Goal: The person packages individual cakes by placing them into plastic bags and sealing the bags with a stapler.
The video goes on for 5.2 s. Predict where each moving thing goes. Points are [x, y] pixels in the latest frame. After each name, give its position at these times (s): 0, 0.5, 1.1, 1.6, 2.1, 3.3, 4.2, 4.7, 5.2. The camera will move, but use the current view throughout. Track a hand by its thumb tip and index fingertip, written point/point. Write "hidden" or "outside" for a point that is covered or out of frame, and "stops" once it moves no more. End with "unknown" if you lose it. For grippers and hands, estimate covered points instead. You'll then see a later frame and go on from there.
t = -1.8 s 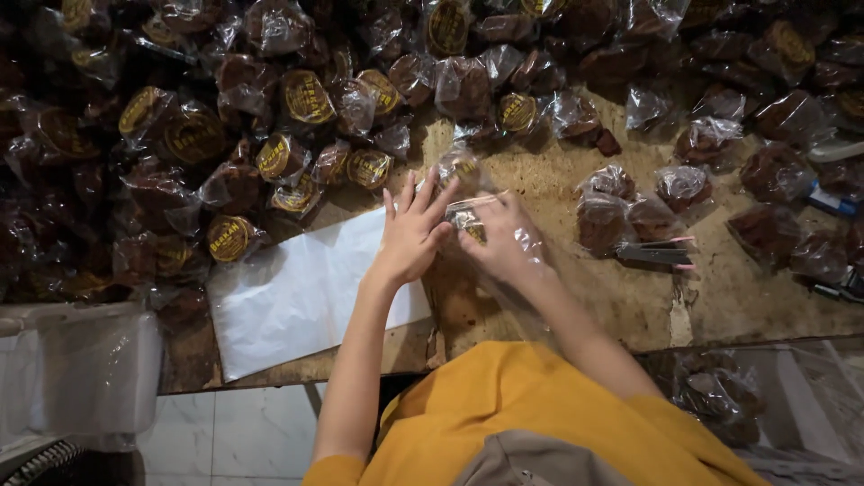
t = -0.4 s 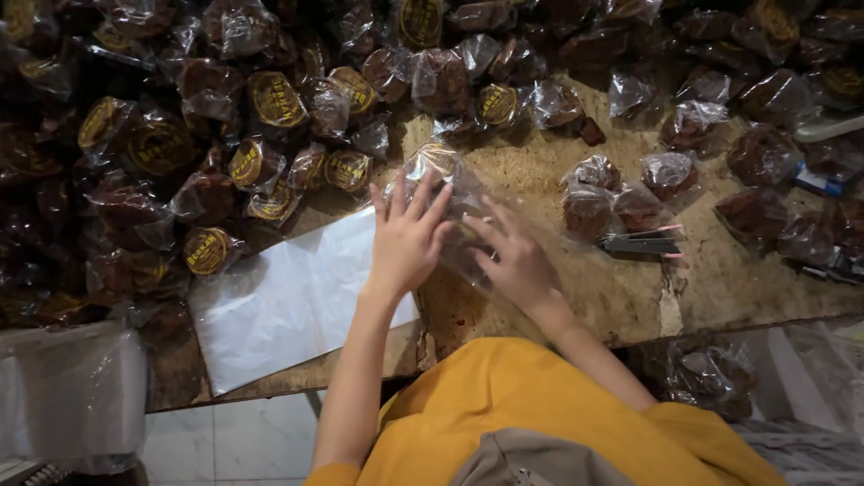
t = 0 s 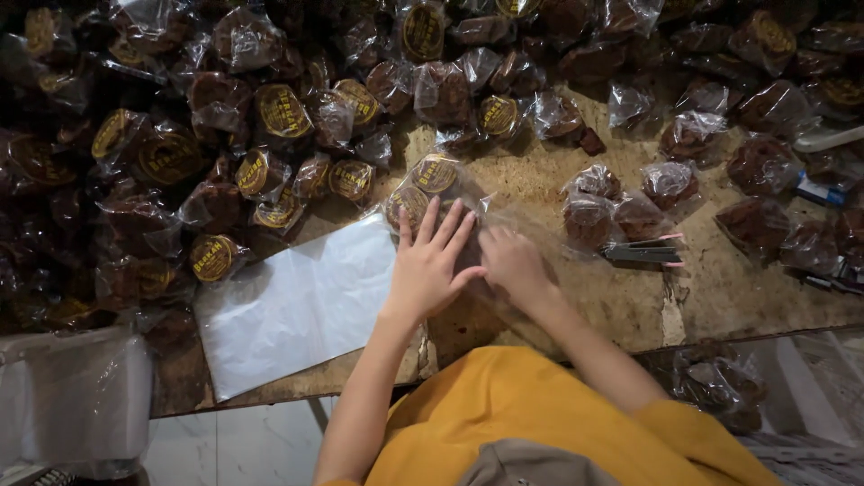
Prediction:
clear plastic bag: [466, 229] [457, 236] [487, 244] [483, 239] [483, 239] [473, 241] [470, 233] [469, 239] [464, 229]
metal stapler with pink tips: [644, 252] [644, 252] [660, 221] [674, 210] stops
wrapped cake with yellow label: [460, 232] [451, 222] [440, 211] stops
wrapped cake with yellow label: [694, 135] [694, 135] [694, 135] [685, 119] [585, 215] [614, 274] [625, 249] [572, 310] [483, 235]
wrapped brown cake: [589, 221] [589, 221] [589, 221] [589, 221] [578, 234] [601, 294] hidden hidden hidden
left hand: [489, 272]/[473, 212] [483, 258]/[461, 207] [475, 261]/[453, 215] [445, 282]/[436, 244] [560, 335]/[570, 307] [513, 328]/[526, 316] [529, 295]/[541, 293] [542, 304]/[546, 274] [568, 331]/[590, 304]
right hand: [480, 255]/[482, 238] [472, 248]/[465, 222] [676, 230]/[681, 212] [668, 126]/[719, 94] [584, 247]/[556, 216] [619, 300]/[614, 259] [618, 265]/[617, 235] [574, 288]/[557, 284] [473, 243]/[497, 211]

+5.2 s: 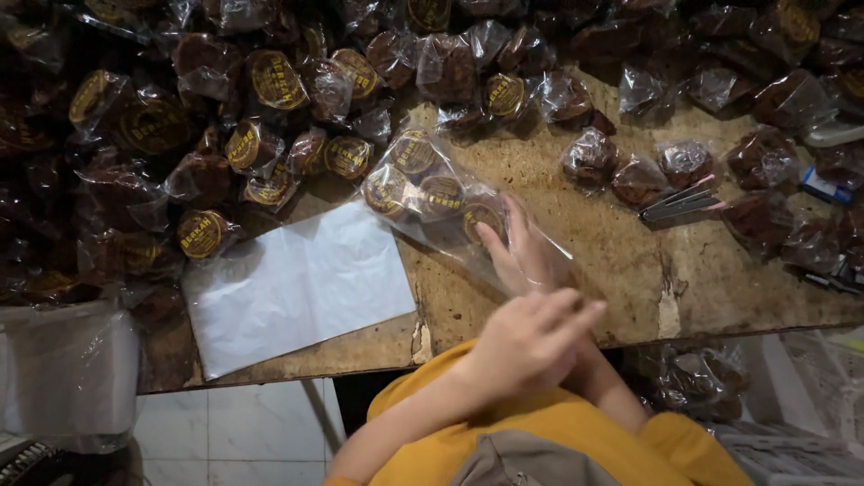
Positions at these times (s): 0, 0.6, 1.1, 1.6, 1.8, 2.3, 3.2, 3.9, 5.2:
wrapped cake with yellow label: [483, 223] [499, 205] [483, 184] [475, 181] stops
wrapped cake with yellow label: [505, 96] [505, 96] [505, 96] [505, 96] [505, 96] [501, 116] [650, 244] [615, 298] [486, 250]
wrapped brown cake: [444, 69] [444, 69] [444, 69] [444, 69] [444, 69] [450, 71] [449, 120] stops
left hand: [570, 326]/[595, 300] [505, 240]/[502, 204] [527, 240]/[507, 201] [514, 209]/[487, 169] [460, 120]/[450, 99] [464, 87]/[429, 49] [580, 285]/[594, 261] [550, 266]/[551, 266] [521, 303]/[488, 249]
right hand: [474, 231]/[500, 198] [529, 264]/[533, 262] [500, 233]/[502, 220] [582, 272]/[567, 250] [600, 129]/[593, 90] [492, 160]/[499, 104] [622, 261]/[630, 237] [652, 276]/[607, 262] [514, 272]/[516, 240]

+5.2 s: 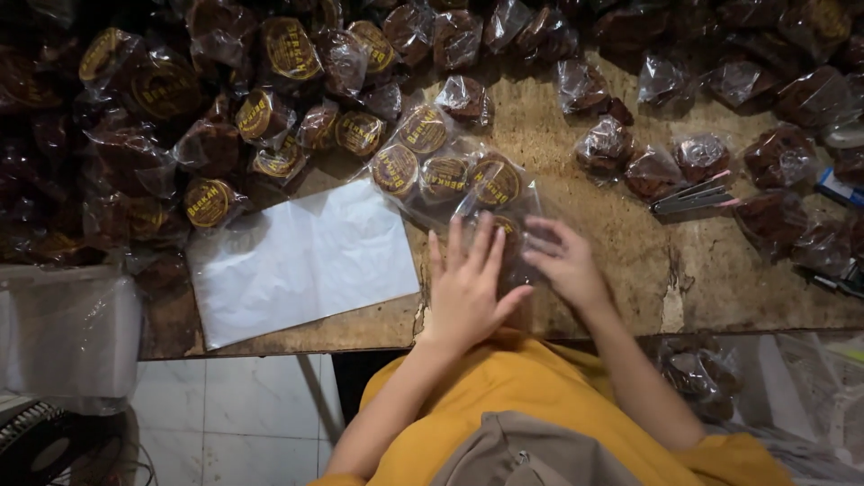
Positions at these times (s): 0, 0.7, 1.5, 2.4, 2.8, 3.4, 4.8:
clear plastic bag: [466, 203] [463, 200] [461, 194] [457, 191] [469, 192] [470, 196] [463, 164]
wrapped cake with yellow label: [497, 235] [488, 234] [455, 210] [449, 214] [445, 214] [450, 213] hidden
left hand: [531, 288]/[500, 232] [547, 305]/[494, 225] [536, 295]/[468, 214] [500, 271]/[467, 221] [442, 251]/[404, 216] [462, 250]/[421, 210] [481, 236]/[423, 179]
right hand: [523, 259]/[527, 226] [520, 271]/[527, 264] [484, 251]/[487, 240] [516, 207]/[512, 197] [494, 243]/[485, 225] [491, 235]/[485, 207] [511, 182]/[499, 183]

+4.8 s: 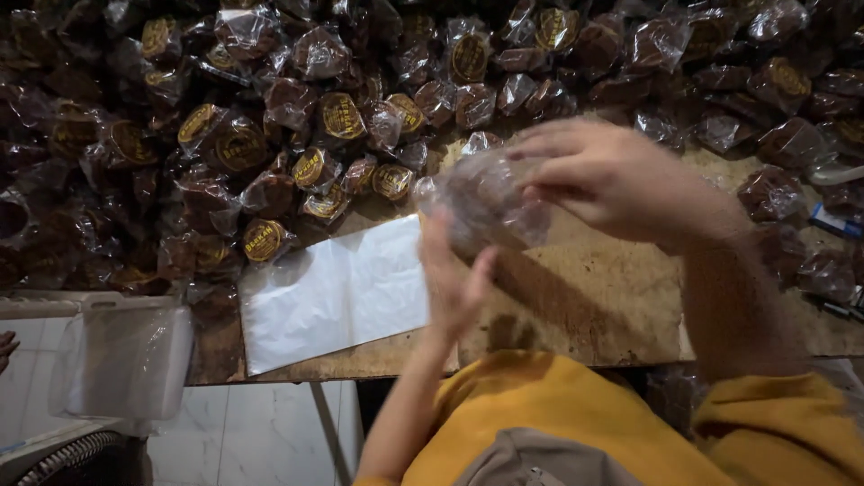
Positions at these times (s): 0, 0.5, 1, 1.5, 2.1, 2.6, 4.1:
clear plastic bag: [483, 200] [492, 208] [509, 177] [481, 189] [496, 206] [512, 190] [519, 212]
left hand: [501, 257]/[451, 209] [488, 247]/[457, 194] [489, 169]/[481, 157] [494, 183]/[474, 151] [499, 178]/[497, 192] [501, 181]/[505, 177] [518, 211]/[506, 210]
right hand: [524, 202]/[515, 205] [523, 221]/[522, 164] [564, 135]/[584, 118] [502, 182]/[504, 196] [509, 188]/[504, 186] [528, 176]/[545, 139] [527, 212]/[536, 209]

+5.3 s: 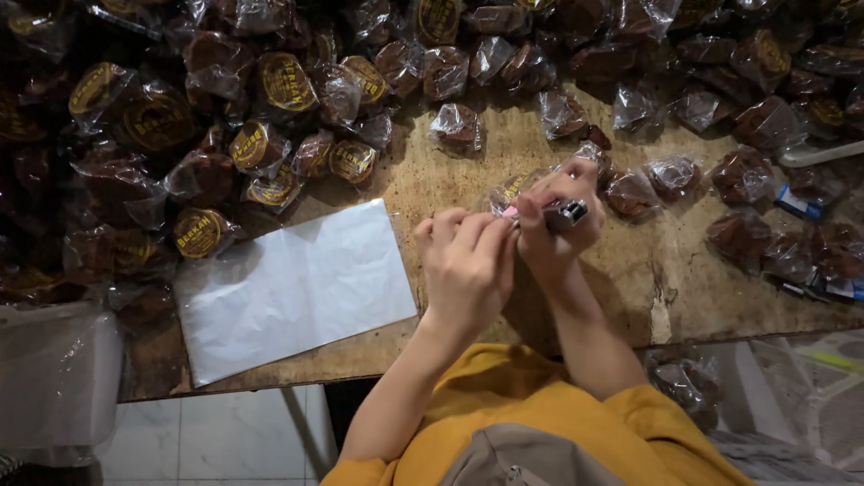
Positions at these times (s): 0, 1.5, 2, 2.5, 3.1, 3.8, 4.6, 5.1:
clear plastic bag: [520, 203] [463, 246] hidden hidden hidden hidden hidden hidden
metal stapler with pink tips: [553, 212] [589, 236] [629, 232] stops
wrapped cake with yellow label: hidden hidden hidden hidden hidden outside [644, 269] [644, 269]
wrapped cake with yellow label: hidden hidden hidden hidden hidden hidden [676, 160] [581, 248]
left hand: [514, 232]/[508, 222] [452, 232]/[421, 219] [556, 318]/[559, 269] [230, 77]/[126, 47] [364, 61]/[330, 10] [620, 30]/outside [409, 280]/[377, 257] [368, 288]/[363, 286]
right hand: [522, 196]/[537, 209] [584, 234]/[587, 214] unknown

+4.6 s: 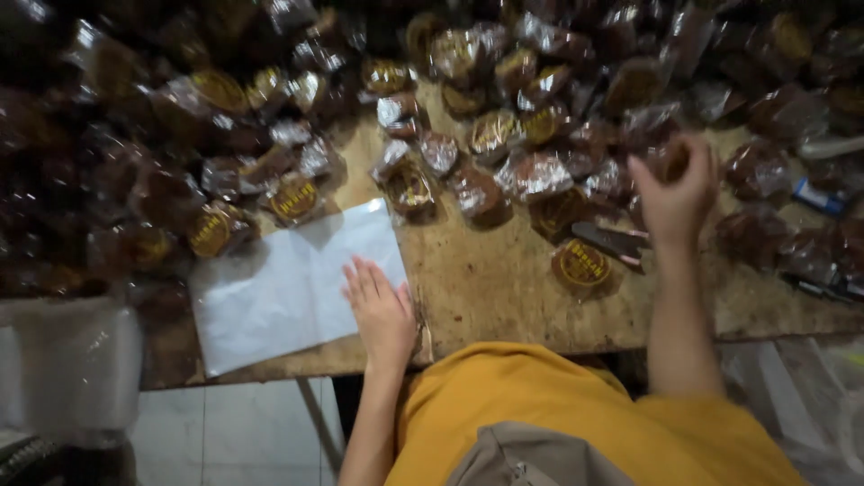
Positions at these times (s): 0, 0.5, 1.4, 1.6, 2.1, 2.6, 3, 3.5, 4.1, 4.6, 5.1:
wrapped cake with yellow label: [668, 162] [575, 252] hidden hidden [570, 214] stops
wrapped cake with yellow label: [556, 211] [556, 211] [529, 190] [521, 208] [523, 255] [527, 260] [527, 258] [529, 257] [548, 276] [502, 359] [468, 283]
clear plastic bag: [304, 288] [301, 301] [303, 299] [248, 299] [355, 295] [393, 302] [398, 290] [405, 282] [416, 280] [435, 280] [441, 261]
left hand: [403, 285]/[371, 263] [364, 293]/[359, 291] [333, 290]/[337, 281] [266, 285]/[247, 313] [423, 287]/[432, 279] [436, 345]/[436, 348] [468, 310]/[449, 332] [470, 342]/[483, 349] [469, 348]/[468, 329] [459, 336]/[473, 287] [495, 332]/[508, 306]
right hand: [629, 164]/[671, 143] [552, 265]/[561, 233] [504, 184]/[545, 175] [491, 225]/[525, 185] [509, 277]/[510, 248] [522, 282]/[507, 270] [531, 283]/[506, 266] [526, 279]/[512, 260] [556, 281]/[565, 243] [508, 344]/[472, 350] [472, 274]/[478, 240]

